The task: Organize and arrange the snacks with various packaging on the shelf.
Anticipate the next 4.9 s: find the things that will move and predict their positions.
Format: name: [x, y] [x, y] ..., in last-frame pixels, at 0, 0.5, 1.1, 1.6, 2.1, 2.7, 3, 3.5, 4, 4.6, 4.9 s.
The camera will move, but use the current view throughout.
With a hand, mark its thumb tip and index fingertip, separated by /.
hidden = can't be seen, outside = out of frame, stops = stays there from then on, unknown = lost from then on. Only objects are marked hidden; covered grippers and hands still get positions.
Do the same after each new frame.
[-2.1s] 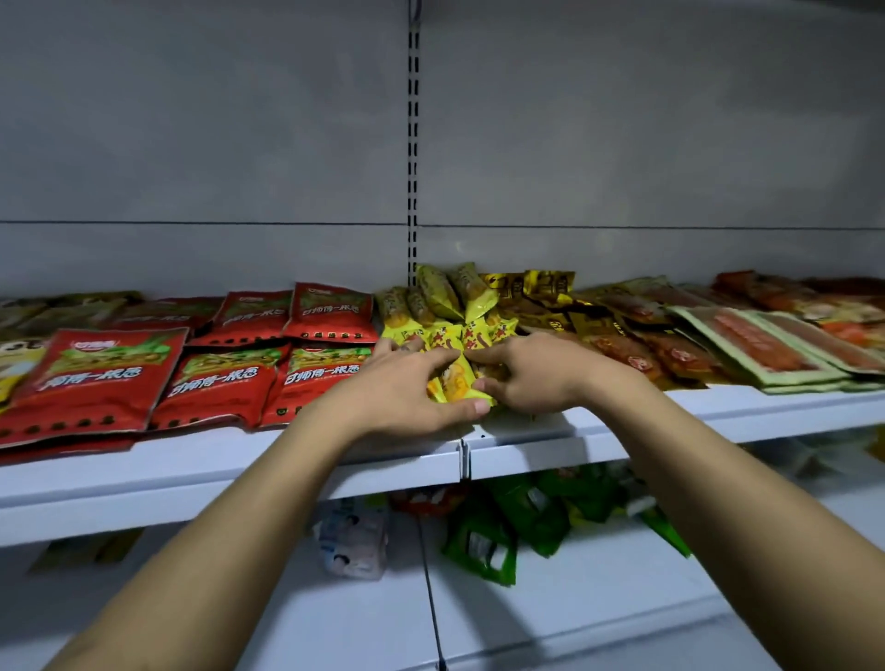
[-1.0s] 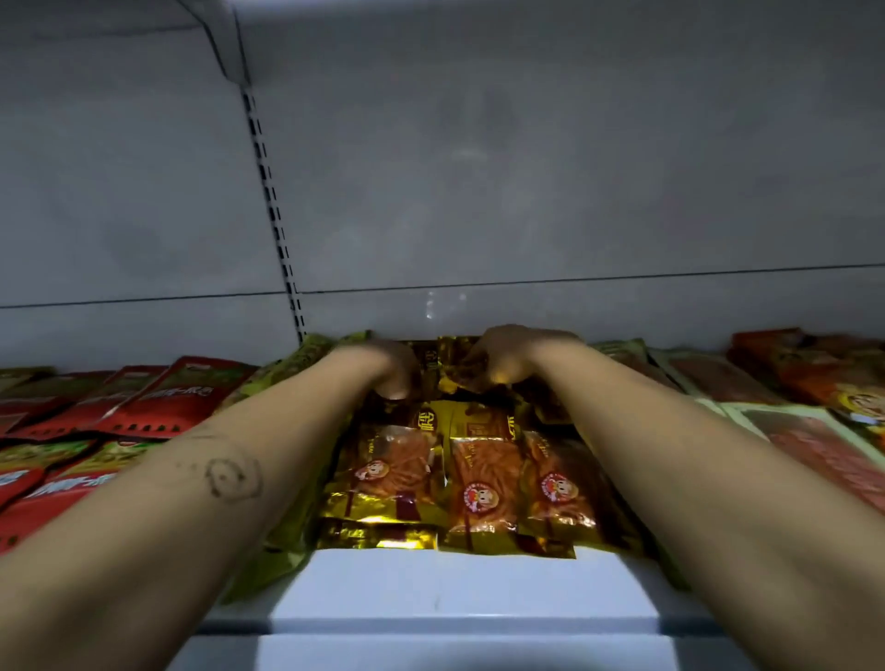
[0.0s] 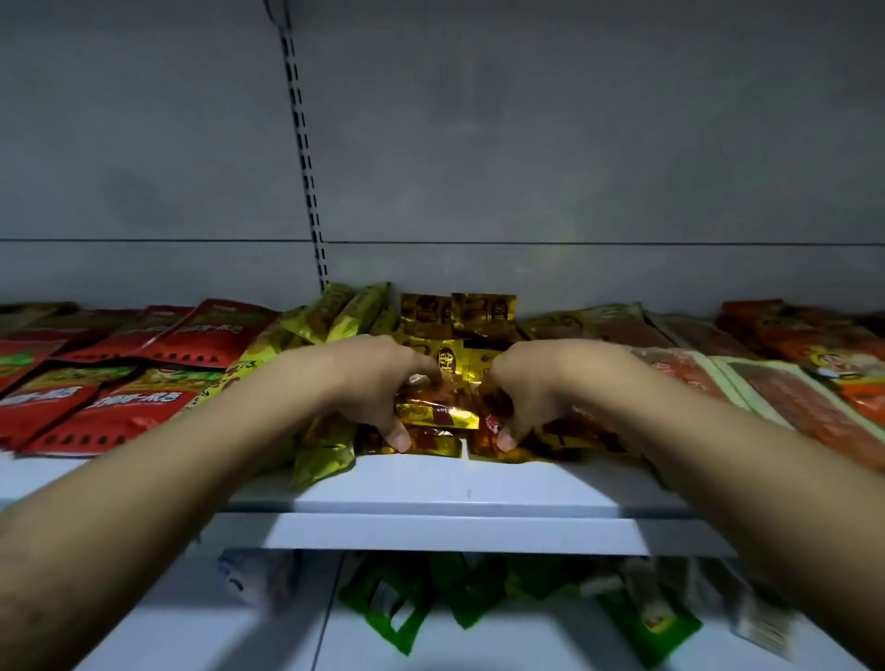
gold and brown snack packet: [556, 328] [556, 328] [563, 341] [529, 344] [565, 339] stops
left hand: [407, 450]/[443, 370] [521, 428]/[518, 376] [548, 362]/[527, 326] [535, 373]/[511, 340] [582, 362]/[547, 358] [666, 334]/[651, 328] [662, 338]/[644, 334] [801, 479]/[748, 398] [843, 481]/[776, 379] outside [883, 339]/[826, 318]
right hand: [497, 453]/[500, 402] [569, 447]/[549, 401] [584, 350]/[559, 318] [539, 361]/[523, 339] [636, 312]/[604, 273] [724, 344]/[700, 323] [710, 348]/[697, 345] [824, 463]/[751, 405] outside/[832, 374] outside outside

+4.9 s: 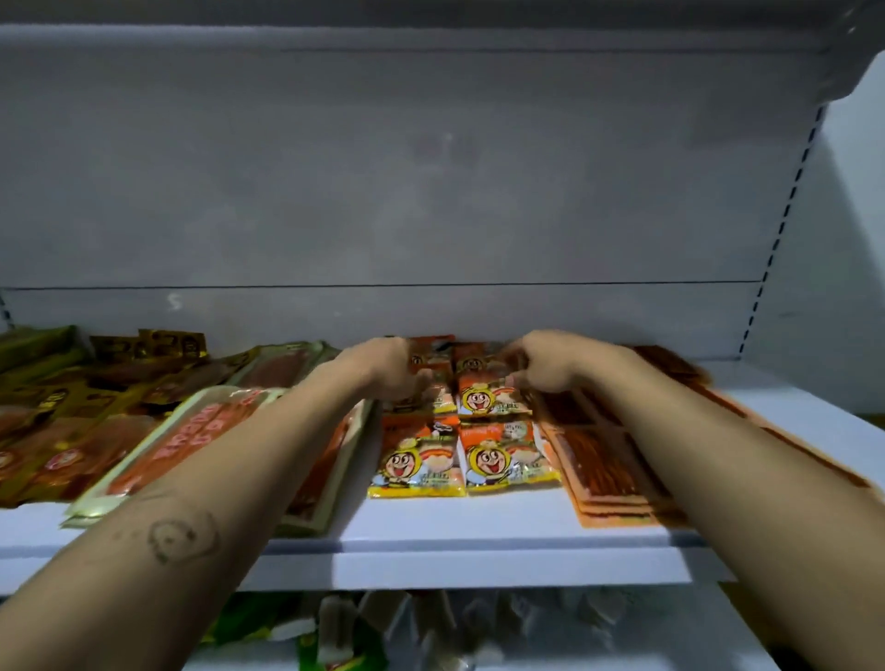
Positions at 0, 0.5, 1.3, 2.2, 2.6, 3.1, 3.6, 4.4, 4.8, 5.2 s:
left hand: [434, 373]/[418, 353] [452, 353]/[446, 348] [459, 402]/[440, 392] [435, 462]/[441, 411] [436, 460]/[441, 409] [591, 398]/[574, 362] [548, 364]/[560, 356] [588, 366]/[587, 359] [633, 389]/[626, 370] [626, 407]/[629, 393]
right hand: [503, 381]/[502, 356] [465, 365]/[462, 351] [481, 416]/[468, 375] [478, 462]/[473, 417] [474, 461]/[469, 421] [637, 393]/[624, 352] [655, 351]/[647, 349] [645, 364]/[627, 357] [657, 397]/[629, 372] [656, 409]/[628, 383]

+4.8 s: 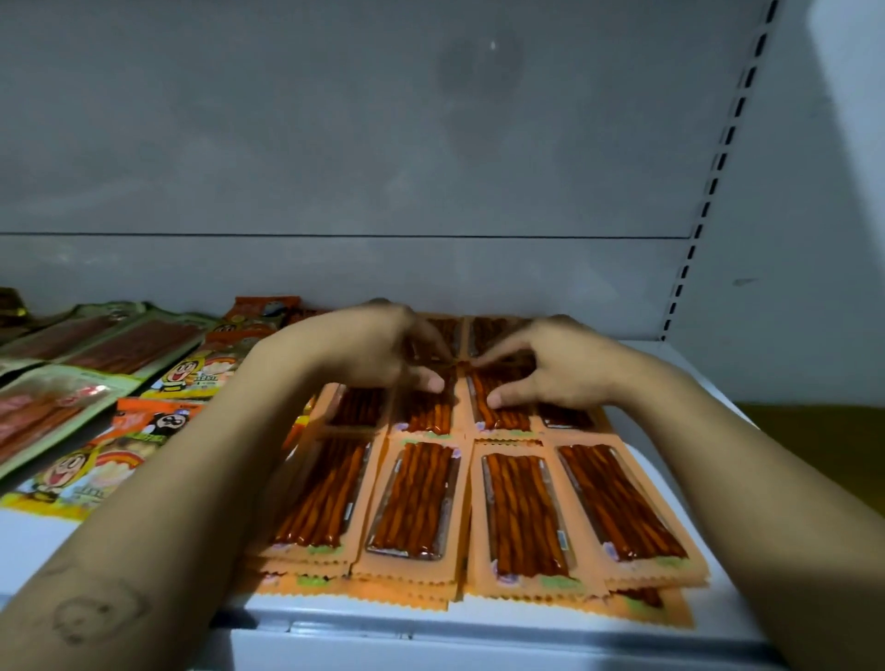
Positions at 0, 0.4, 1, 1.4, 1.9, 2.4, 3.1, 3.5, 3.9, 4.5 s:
orange spicy strip packet: [621, 504] [621, 504] [621, 504] [621, 504] [621, 504] [621, 504] [621, 504] [601, 490] [610, 503] [609, 509]
left hand: [444, 380]/[456, 354] [440, 403]/[461, 383] [369, 413]/[399, 373] [368, 419]/[393, 377] [357, 521]/[374, 466] [346, 510]/[372, 450] [475, 568]/[487, 476] [531, 568]/[526, 522] [556, 592]/[523, 531] [551, 577]/[528, 525]
right hand: [484, 391]/[469, 355] [474, 408]/[466, 368] [538, 424]/[509, 381] [535, 428]/[520, 386] [369, 534]/[379, 460] [433, 496]/[433, 410] [590, 503]/[576, 433] [596, 531]/[585, 471] [590, 539]/[585, 469] [616, 572]/[603, 499]

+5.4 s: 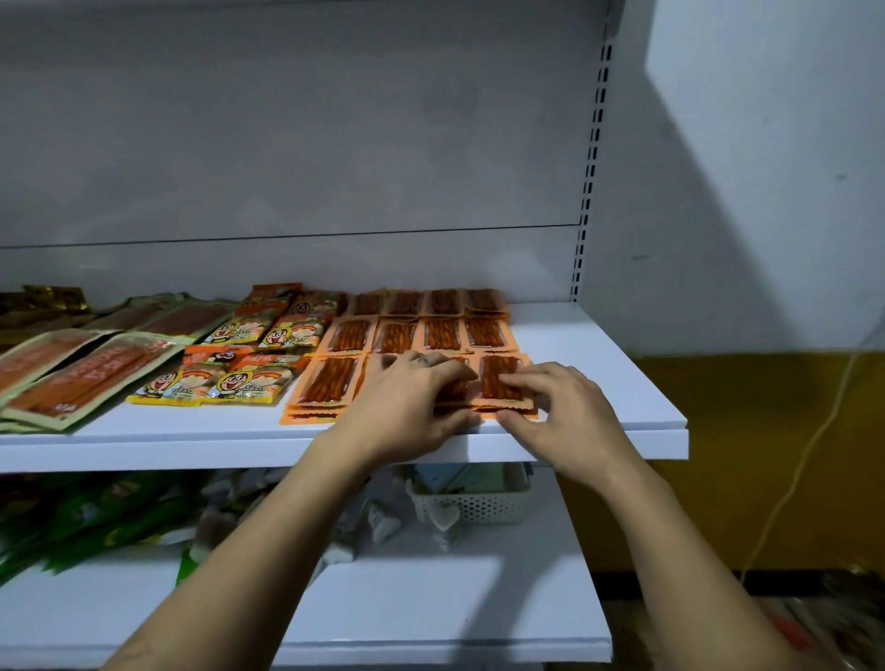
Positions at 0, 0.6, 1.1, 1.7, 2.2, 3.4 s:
left hand: [483, 410]/[479, 367] [516, 396]/[507, 369] [512, 396]/[492, 386] [515, 403]/[513, 367] [442, 403]/[438, 362] [322, 406]/[331, 382]
right hand: [497, 410]/[498, 372] [525, 402]/[530, 349] [529, 432]/[520, 385] [526, 409]/[524, 377] [472, 392]/[469, 354] [350, 397]/[362, 379]

